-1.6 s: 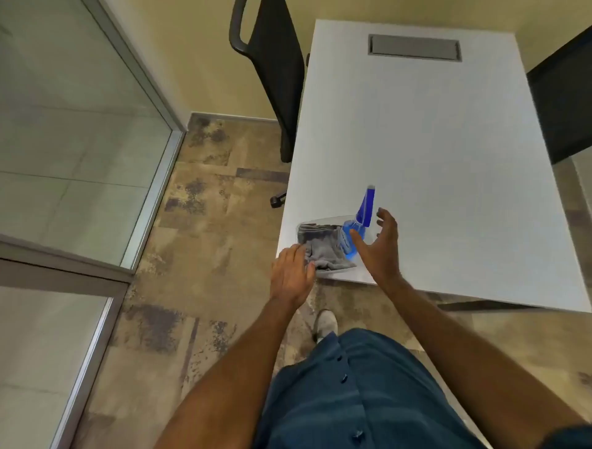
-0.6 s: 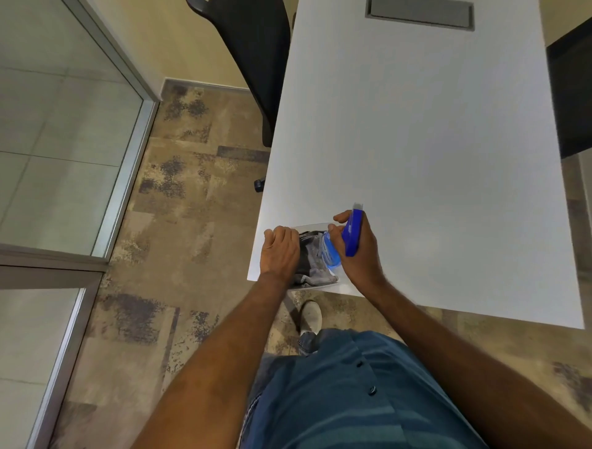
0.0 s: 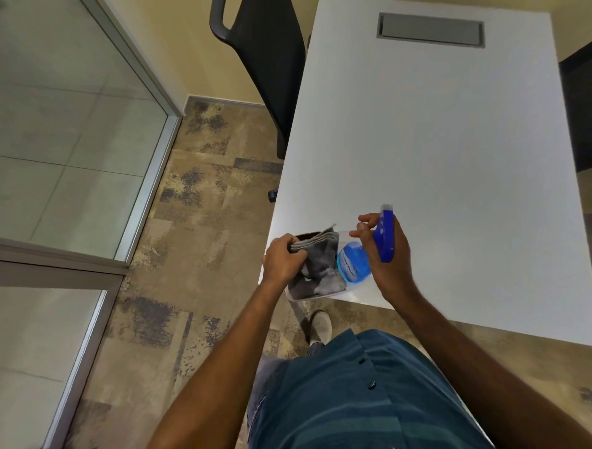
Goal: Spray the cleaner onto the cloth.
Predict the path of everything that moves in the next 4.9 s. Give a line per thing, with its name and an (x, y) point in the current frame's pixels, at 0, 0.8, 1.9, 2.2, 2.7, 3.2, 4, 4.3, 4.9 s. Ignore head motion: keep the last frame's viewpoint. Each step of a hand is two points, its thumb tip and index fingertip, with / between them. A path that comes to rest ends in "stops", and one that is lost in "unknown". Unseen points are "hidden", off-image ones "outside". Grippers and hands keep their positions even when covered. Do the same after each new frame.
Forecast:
blue spray bottle: (365, 252) (390, 291) (365, 340) (371, 338) (390, 347) (395, 382) (411, 382) (414, 374) (362, 269)
gray cleaning cloth: (315, 265) (301, 240) (275, 233) (273, 238) (271, 240) (274, 241) (282, 237) (285, 239) (267, 261)
left hand: (301, 252)/(300, 249) (259, 205)/(268, 203) (224, 201)/(241, 195) (223, 205)/(240, 200) (219, 207)/(236, 202) (218, 207)/(236, 203) (232, 199)/(249, 197) (238, 202)/(257, 201) (227, 227)/(240, 228)
right hand: (363, 227)/(366, 227) (378, 237)/(366, 257) (315, 279)/(331, 298) (333, 280)/(342, 289) (352, 270)/(359, 294) (350, 298)/(358, 317) (358, 294)/(371, 317) (368, 287)/(368, 306) (343, 234)/(354, 233)

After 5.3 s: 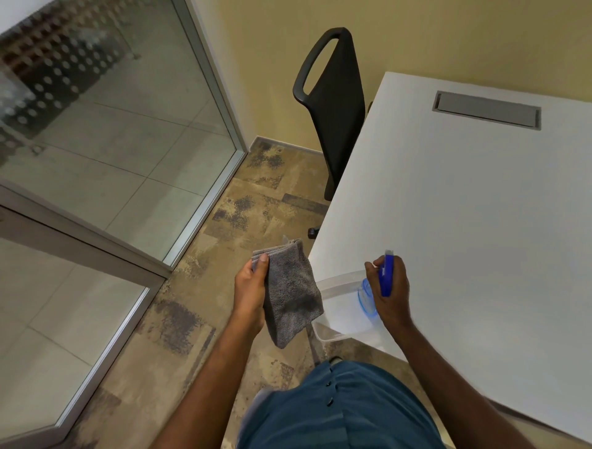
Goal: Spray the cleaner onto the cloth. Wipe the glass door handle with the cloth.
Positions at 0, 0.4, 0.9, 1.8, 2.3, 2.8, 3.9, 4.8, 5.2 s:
blue spray bottle: (375, 292) (377, 286) (391, 297) (391, 297) (391, 297) (391, 297) (391, 297) hidden hidden
gray cleaning cloth: (290, 293) (287, 292) (286, 294) (282, 296) (281, 296) (275, 299) (27, 405) outside outside
left hand: (263, 256)/(272, 259) (260, 257)/(270, 258) (259, 259)/(270, 260) (256, 259)/(266, 260) (255, 260)/(266, 261) (247, 264)/(258, 264) outside outside outside
right hand: (368, 271)/(378, 268) (370, 266)/(385, 257) (374, 322)/(399, 306) (362, 329)/(367, 325) (362, 329)/(367, 325) (361, 341)/(369, 337) (20, 377)/(37, 352) outside outside

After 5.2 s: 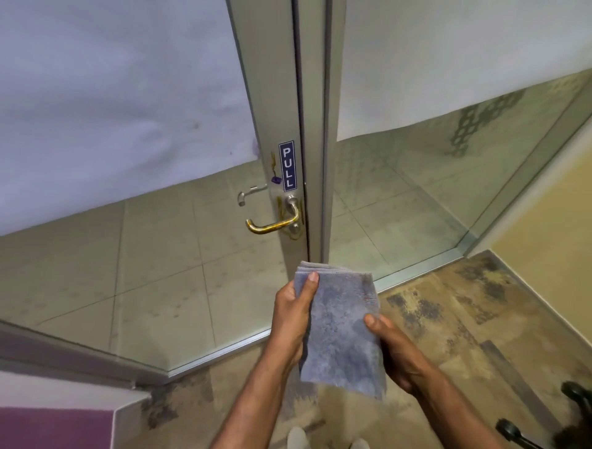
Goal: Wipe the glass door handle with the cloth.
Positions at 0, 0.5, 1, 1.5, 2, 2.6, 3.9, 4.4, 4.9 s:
gray cleaning cloth: (340, 329) (313, 275) (298, 138) (312, 182) (295, 169) (299, 154) (304, 157) (314, 187) (294, 208)
left hand: (317, 272)/(325, 279) (260, 219)/(269, 222) (235, 146)/(226, 118) (235, 131)/(218, 94) (234, 131)/(217, 97) stops
right hand: (354, 319)/(338, 309) (316, 265)/(318, 259) (310, 171)/(292, 136) (315, 204)/(283, 185) (299, 182)/(268, 165) (314, 171)/(292, 142) (316, 163)/(300, 143) (318, 194)/(300, 179) (315, 215)/(292, 198)

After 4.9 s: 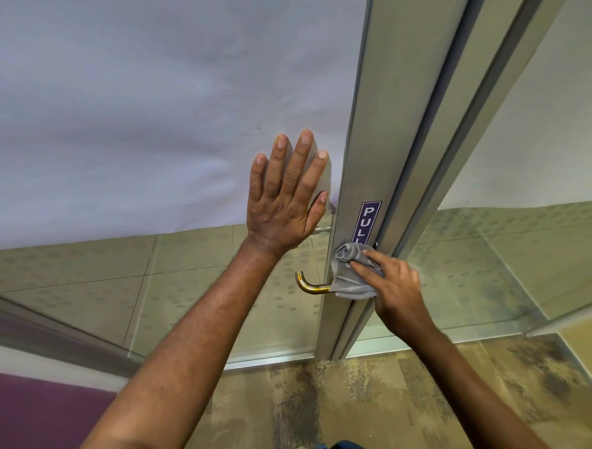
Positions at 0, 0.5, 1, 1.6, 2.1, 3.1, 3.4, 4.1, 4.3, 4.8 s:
gray cleaning cloth: (356, 271) (350, 283) (342, 303) (340, 280) (337, 286) (336, 290) (333, 289) stops
right hand: (381, 286)/(357, 260) (346, 302)/(354, 264) (347, 271)/(357, 259) (328, 297)/(344, 272) (345, 271)/(355, 259) (312, 310)/(319, 271) (305, 297)/(318, 271) (301, 305)/(311, 270) (291, 286)/(305, 275) (303, 314)/(307, 272)

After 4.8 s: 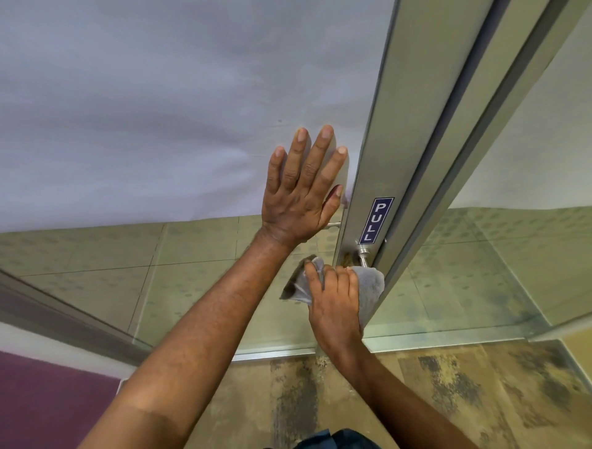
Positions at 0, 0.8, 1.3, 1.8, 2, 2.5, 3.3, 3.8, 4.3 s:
gray cleaning cloth: (337, 285) (339, 285) (339, 278) (341, 289) (353, 279) (349, 301) (369, 275) (355, 323) (373, 271)
right hand: (310, 307)/(316, 266) (308, 296)/(308, 267) (297, 272)/(309, 264) (318, 302)/(331, 271) (344, 284)/(367, 261) (373, 270)/(359, 264) (361, 285)/(377, 258) (358, 318)/(362, 305) (369, 268)/(379, 250)

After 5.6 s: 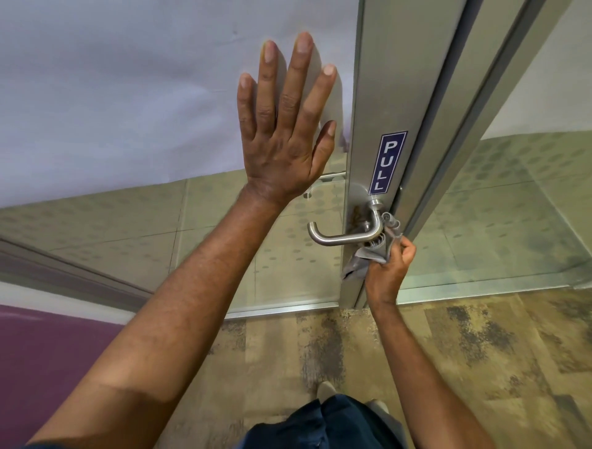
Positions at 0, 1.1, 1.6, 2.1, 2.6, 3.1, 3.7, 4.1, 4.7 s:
gray cleaning cloth: (372, 250) (317, 268) (336, 233) (340, 230) (336, 235) (331, 234) (338, 260) (363, 270) (364, 257)
right hand: (387, 243)/(390, 235) (333, 254)/(340, 246) (313, 244)/(340, 221) (314, 249)/(346, 221) (326, 264)/(350, 227) (327, 251)/(343, 222) (346, 281)/(350, 248) (371, 264)/(377, 244) (361, 253)/(370, 241)

